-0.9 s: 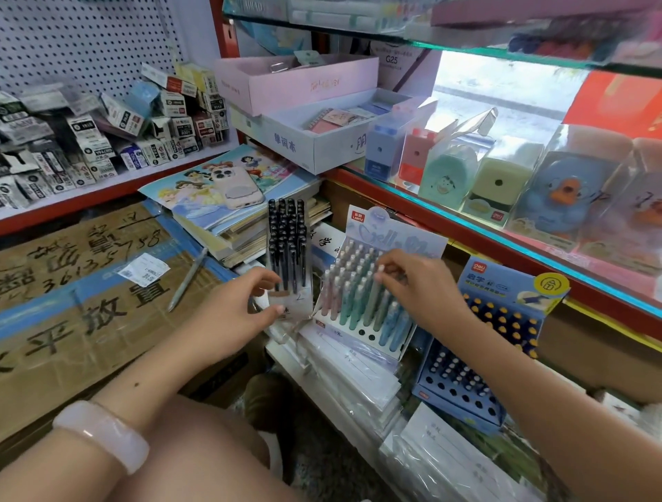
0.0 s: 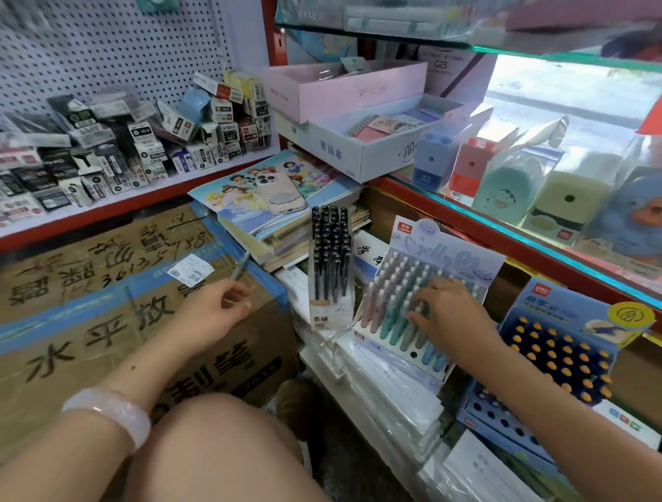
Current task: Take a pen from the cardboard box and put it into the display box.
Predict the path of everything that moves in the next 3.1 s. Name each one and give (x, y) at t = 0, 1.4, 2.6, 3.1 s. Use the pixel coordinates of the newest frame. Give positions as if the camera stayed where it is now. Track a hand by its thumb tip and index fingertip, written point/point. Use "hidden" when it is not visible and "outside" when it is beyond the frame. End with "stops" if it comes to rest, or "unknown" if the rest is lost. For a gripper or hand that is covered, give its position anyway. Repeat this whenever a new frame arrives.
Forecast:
pale gray-green pen: (237, 272) (250, 228) (428, 331) (426, 339)
left hand: (251, 301)/(253, 291) (235, 273)/(233, 275) (293, 291)/(291, 267) (303, 305)/(304, 283)
right hand: (404, 298)/(404, 289) (274, 197)/(262, 201) (428, 309)/(428, 305) (423, 311)/(420, 310)

